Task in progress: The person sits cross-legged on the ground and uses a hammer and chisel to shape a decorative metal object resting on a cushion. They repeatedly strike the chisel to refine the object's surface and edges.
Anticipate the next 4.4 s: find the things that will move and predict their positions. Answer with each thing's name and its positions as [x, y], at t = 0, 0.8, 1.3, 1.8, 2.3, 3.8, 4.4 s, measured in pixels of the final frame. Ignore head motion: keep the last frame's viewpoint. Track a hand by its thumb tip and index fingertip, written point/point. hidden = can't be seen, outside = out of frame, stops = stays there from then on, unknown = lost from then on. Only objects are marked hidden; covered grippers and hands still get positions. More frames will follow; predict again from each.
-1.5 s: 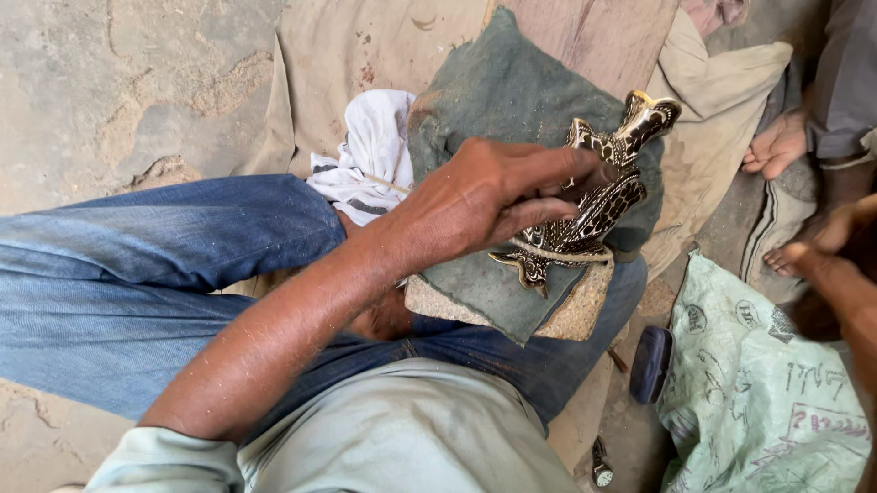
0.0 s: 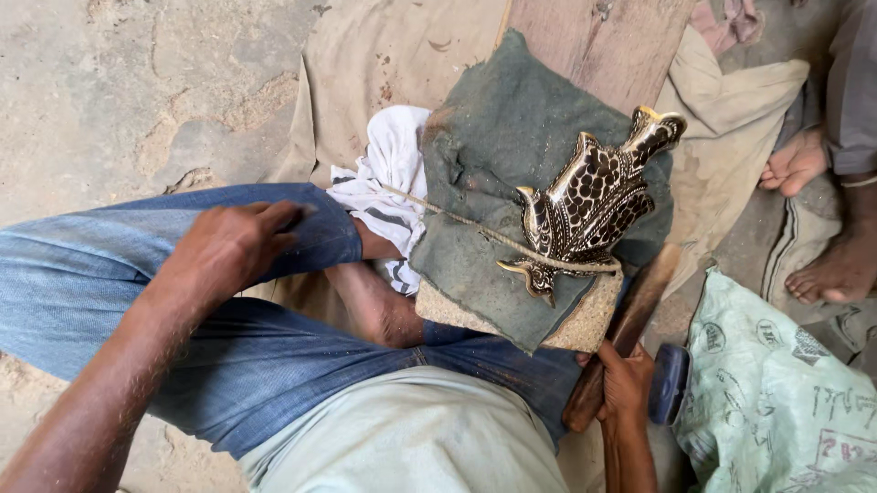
wooden mallet stick: [622, 337] [699, 313] [707, 273] [700, 254] [676, 268] [788, 275] [690, 286]
metal chisel: [296, 215] [529, 226] [535, 235] [542, 227] hidden [560, 236] hidden
left hand: [299, 226]/[305, 191] [550, 253]/[538, 211] [549, 254]/[538, 218] [549, 253]/[539, 222] [552, 253]/[549, 217] [553, 260]/[555, 228] [555, 259]/[557, 229]
right hand: [601, 335]/[607, 332] [639, 343]/[668, 317] [825, 372]/[829, 292] [811, 353]/[807, 273] [800, 353]/[804, 282] [796, 353]/[804, 314] [795, 372]/[818, 323]

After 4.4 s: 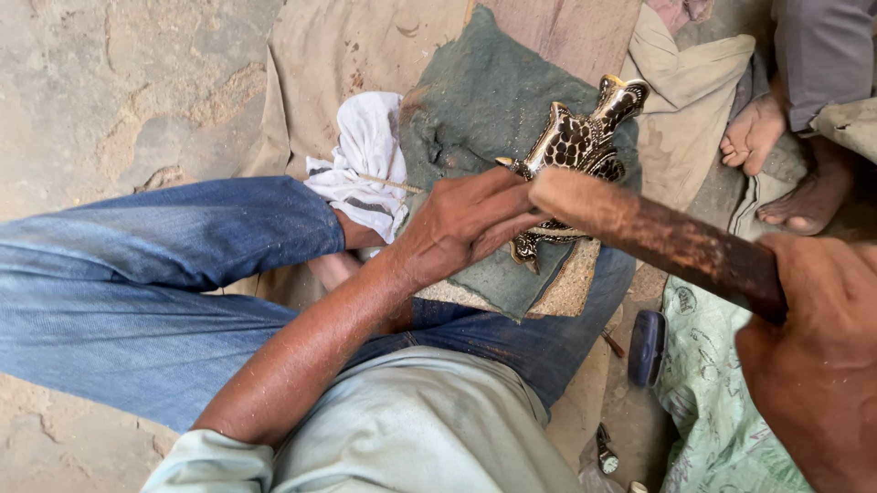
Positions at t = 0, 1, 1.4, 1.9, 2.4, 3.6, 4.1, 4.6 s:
wooden mallet stick: [660, 240] [647, 181] [703, 169] [805, 151] [639, 179] [585, 104] [727, 154] [675, 236]
metal chisel: hidden [507, 186] [531, 152] [544, 178] [505, 167] [516, 277] [518, 182] [525, 181]
left hand: [537, 222]/[537, 192] [528, 208]/[513, 169] [534, 195]/[534, 139] [540, 208]/[543, 170] [526, 203]/[524, 160] [521, 285]/[523, 255] [533, 211]/[521, 171] [533, 215]/[525, 175]
right hand: [757, 308]/[773, 260] [763, 242]/[761, 178] [747, 242]/[761, 201] [758, 258]/[772, 221] [686, 243]/[698, 210] [555, 197]/[584, 170] [672, 288]/[700, 197] [741, 287]/[748, 209]

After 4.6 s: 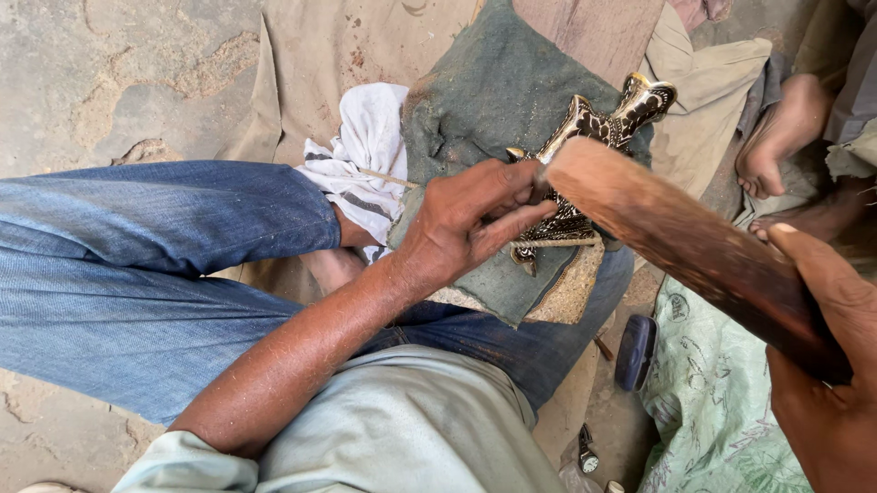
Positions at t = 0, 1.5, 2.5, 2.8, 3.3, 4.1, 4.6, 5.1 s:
wooden mallet stick: [699, 253] [769, 166] [719, 202] [767, 177] [687, 220] [687, 182] [649, 272] [625, 279]
metal chisel: [540, 182] [560, 173] [565, 171] [565, 173] [527, 180] [533, 179] [473, 253] [497, 246]
left hand: [546, 220]/[541, 176] [553, 213]/[549, 163] [559, 213]/[558, 165] [557, 214]/[557, 169] [539, 211]/[527, 166] [542, 202]/[527, 168] [458, 256]/[479, 215] [481, 251]/[511, 212]
right hand: [767, 313]/[787, 231] [741, 266]/[749, 199] [752, 282]/[754, 222] [756, 289]/[767, 233] [754, 283]/[783, 201] [774, 223]/[781, 176] [604, 285]/[623, 265] [592, 289]/[602, 272]

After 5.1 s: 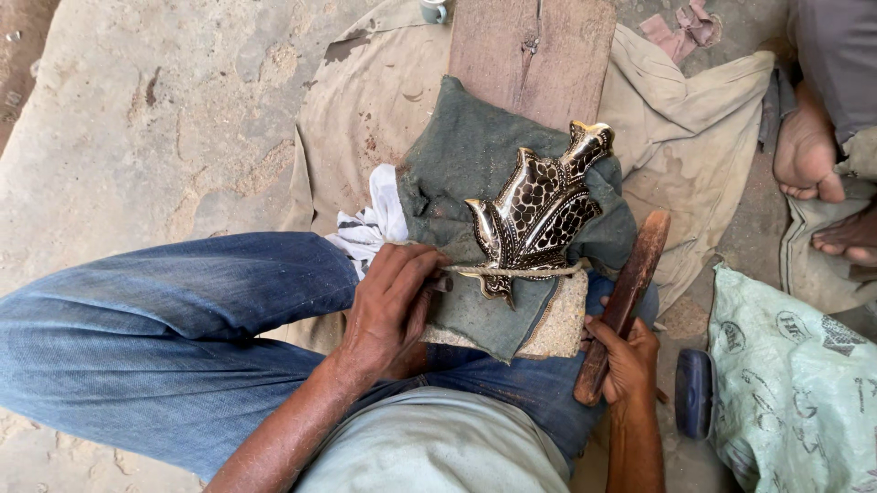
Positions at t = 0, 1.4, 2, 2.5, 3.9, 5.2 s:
wooden mallet stick: [623, 307] [689, 290] [742, 319] [680, 311] [650, 368] [656, 248]
metal chisel: [440, 283] [607, 179] [638, 203] [635, 204] [626, 196] [594, 183]
left hand: [431, 289]/[443, 253] [595, 210]/[613, 177] [613, 223]/[638, 193] [613, 222]/[642, 190] [611, 220]/[646, 196] [579, 195]/[598, 168]
right hand: [589, 320]/[601, 302] [636, 336]/[657, 304] [672, 349]/[693, 331] [675, 376]/[689, 357] [592, 389]/[610, 369] [669, 309]/[682, 263]

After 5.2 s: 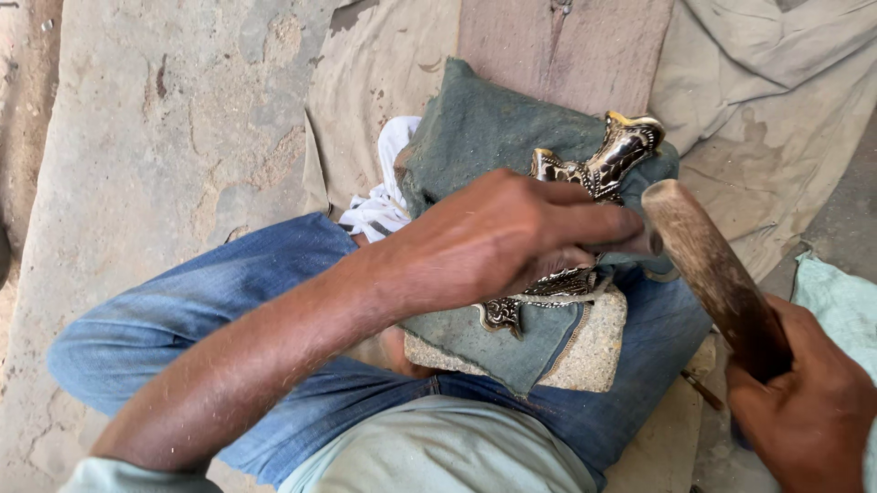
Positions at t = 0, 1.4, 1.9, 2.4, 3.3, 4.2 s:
wooden mallet stick: [719, 281] [846, 365] outside outside [786, 325] [832, 334]
metal chisel: [628, 244] [629, 196] [634, 181] [634, 184] [643, 238] [485, 202]
left hand: [605, 260]/[635, 221] [605, 234]/[646, 169] [612, 220]/[650, 151] [607, 222]/[648, 157] [617, 239]/[663, 210] [476, 242]/[491, 189]
right hand: [731, 360]/[755, 305] [773, 345]/[841, 291] [815, 333]/[859, 302] [792, 351]/[837, 334] [690, 395]/[716, 375] [740, 348]/[762, 329]

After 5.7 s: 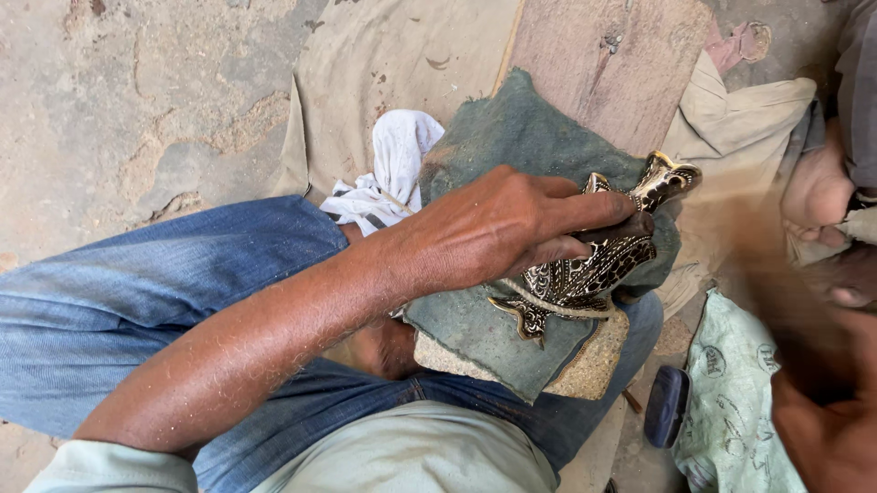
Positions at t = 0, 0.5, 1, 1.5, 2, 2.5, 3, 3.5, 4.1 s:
wooden mallet stick: [809, 301] [742, 298] [821, 313] [840, 379] [823, 396] [825, 319] [738, 311] [732, 313] [788, 316]
metal chisel: [614, 229] [612, 240] [608, 244] [613, 244] [610, 242] [618, 239] [618, 240] [621, 235] [633, 225]
left hand: [591, 261]/[636, 207] [587, 268]/[641, 220] [578, 270]/[637, 223] [577, 272]/[636, 226] [577, 269]/[637, 223] [583, 265]/[646, 222] [587, 263]/[650, 221] [590, 261]/[658, 217] [614, 247]/[672, 201]
right hand: [770, 357]/[795, 325] [761, 374]/[784, 348] [743, 368]/[771, 366] [734, 352]/[769, 349] [739, 360]/[762, 360] [728, 369]/[756, 362] [729, 375]/[758, 349] [739, 367]/[779, 348] [734, 371]/[779, 348]

